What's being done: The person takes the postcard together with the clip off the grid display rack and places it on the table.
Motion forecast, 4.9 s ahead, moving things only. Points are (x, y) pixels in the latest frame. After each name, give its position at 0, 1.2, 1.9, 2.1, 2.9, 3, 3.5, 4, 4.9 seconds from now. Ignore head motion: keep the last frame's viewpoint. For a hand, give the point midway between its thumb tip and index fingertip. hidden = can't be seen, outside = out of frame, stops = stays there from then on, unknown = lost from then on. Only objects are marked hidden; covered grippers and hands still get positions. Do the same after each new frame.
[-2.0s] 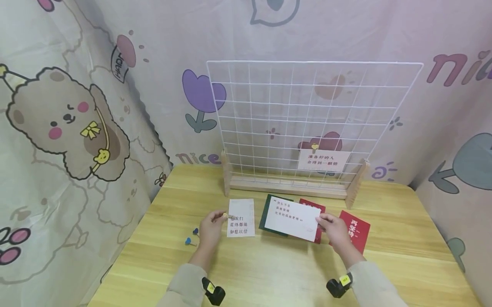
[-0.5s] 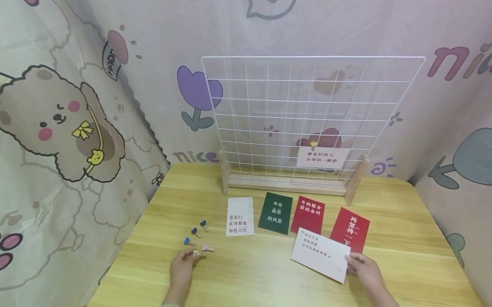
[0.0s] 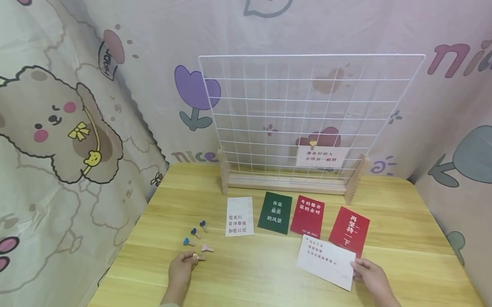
left hand: (188, 259) (190, 259) (189, 257) (188, 257) (191, 244) (194, 242) (211, 227) (229, 212) (261, 188)
right hand: (350, 265) (352, 270) (353, 270) (353, 269) (352, 256) (351, 253) (347, 239) (346, 225) (342, 199)

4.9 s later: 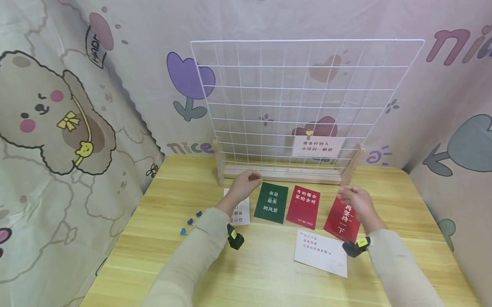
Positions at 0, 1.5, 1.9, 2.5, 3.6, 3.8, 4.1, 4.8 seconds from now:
left hand: (257, 179) (300, 139) (306, 134) (309, 131) (308, 132) (309, 133) stops
right hand: (337, 190) (336, 161) (336, 159) (336, 155) (336, 156) (337, 158) (337, 158) (334, 161)

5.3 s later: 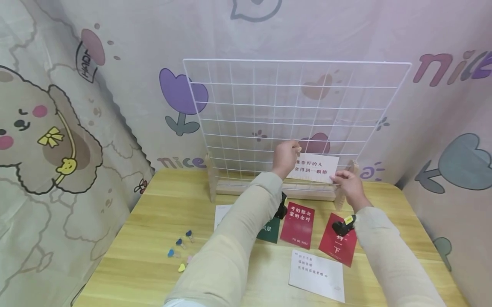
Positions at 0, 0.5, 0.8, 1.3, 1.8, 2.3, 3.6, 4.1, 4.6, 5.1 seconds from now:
white postcard with two lines of large red text: (312, 168) (313, 169) (312, 173) (308, 178) (305, 185) (300, 194) (284, 221) (277, 232) (271, 241) (267, 248)
pale yellow heart clip: (298, 152) (297, 152) (292, 157) (284, 165) (278, 176) (271, 188) (251, 216) (241, 224) (231, 236) (218, 246)
left hand: (297, 149) (296, 148) (289, 154) (280, 162) (273, 173) (264, 185) (244, 213) (234, 223) (224, 235) (210, 247)
right hand: (330, 177) (331, 179) (331, 183) (328, 189) (323, 196) (319, 205) (302, 232) (295, 243) (290, 252) (286, 258)

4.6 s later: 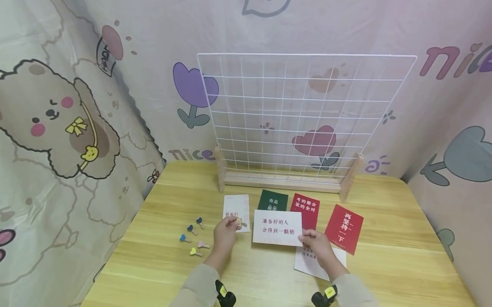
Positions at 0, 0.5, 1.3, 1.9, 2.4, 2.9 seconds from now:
white postcard with two lines of large red text: (278, 228) (274, 233) (269, 242) (266, 248) (264, 251) (262, 252)
pale yellow heart clip: (240, 223) (227, 232) (206, 248) (198, 255) (209, 258) (210, 258)
left hand: (233, 222) (219, 232) (198, 249) (190, 257) (202, 260) (202, 260)
right hand: (296, 239) (292, 244) (286, 251) (283, 257) (282, 261) (282, 263)

